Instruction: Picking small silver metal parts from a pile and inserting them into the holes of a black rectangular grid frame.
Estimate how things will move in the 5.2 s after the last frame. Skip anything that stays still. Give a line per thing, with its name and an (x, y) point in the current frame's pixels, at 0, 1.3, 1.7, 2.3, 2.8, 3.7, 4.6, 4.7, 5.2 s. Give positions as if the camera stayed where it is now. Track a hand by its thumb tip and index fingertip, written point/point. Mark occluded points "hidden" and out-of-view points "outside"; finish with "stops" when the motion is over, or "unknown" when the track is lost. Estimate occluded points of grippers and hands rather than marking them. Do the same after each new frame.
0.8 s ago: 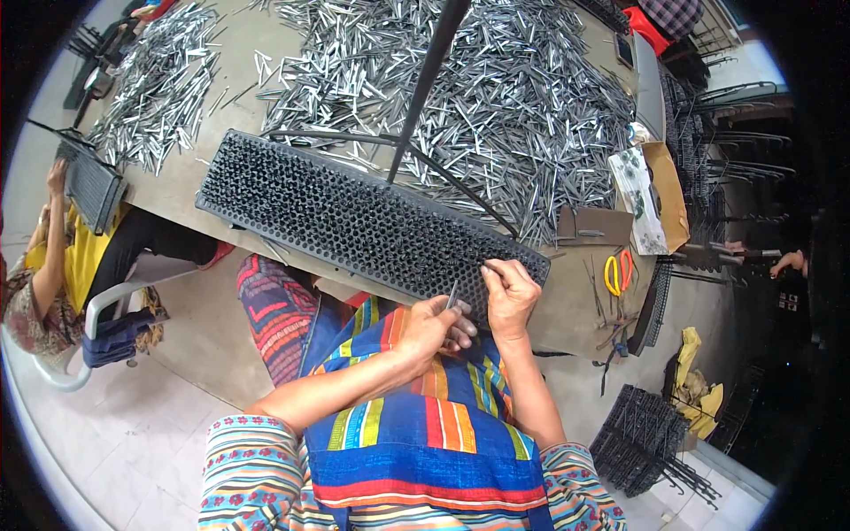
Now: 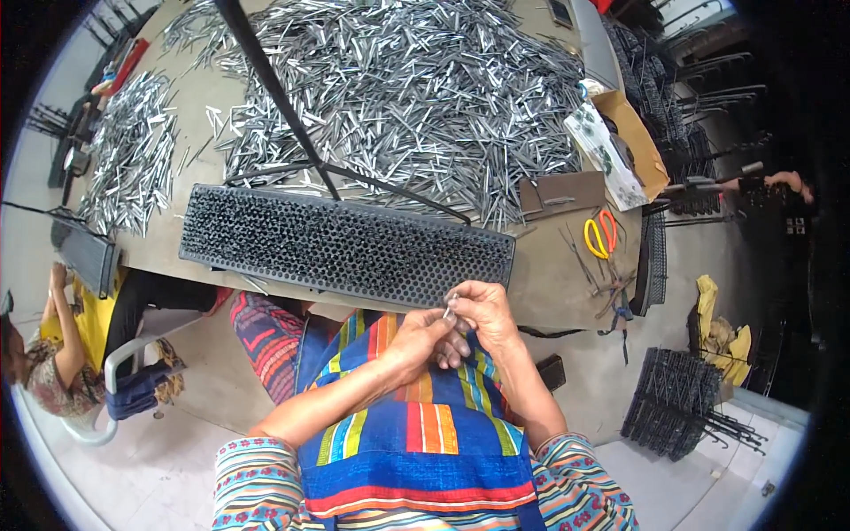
handful of silver metal parts: (448, 344) (432, 333) (420, 327) hidden hidden hidden hidden hidden hidden
left hand: (452, 316)/(464, 328) (436, 325)/(442, 322) (424, 323)/(430, 320) (385, 293)/(392, 289) (385, 291)/(390, 284) (378, 288)/(385, 287) (376, 281)/(381, 276) (391, 259)/(396, 255) (348, 285)/(361, 278)
right hand: (452, 299)/(451, 298) (474, 261)/(476, 258) (469, 279)/(476, 272) (463, 280)/(473, 280) (464, 278)/(475, 278) (464, 280)/(474, 279) (611, 278)/(628, 279) (601, 278)/(622, 281) (594, 309)/(614, 303)

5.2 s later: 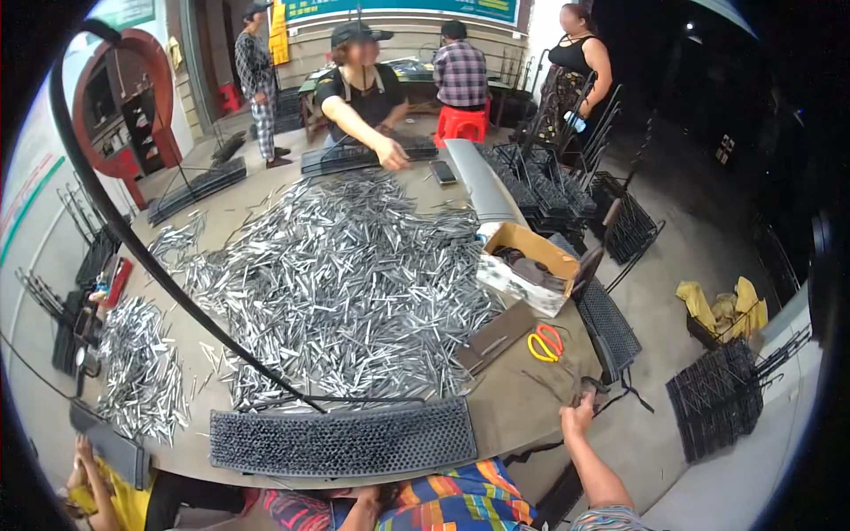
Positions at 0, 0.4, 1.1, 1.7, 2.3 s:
rusty metal pliers: (578, 390) (491, 346) (424, 239) (413, 218) hidden
left hand: (352, 477)/(362, 470) (373, 458)/(388, 449) (359, 509)/(371, 503) (360, 511)/(370, 508) (366, 495)/(379, 476)
right hand: (565, 408)/(580, 393) (485, 363)/(491, 340) (414, 244)/(421, 242) (413, 238)/(425, 230) (468, 390)/(471, 376)

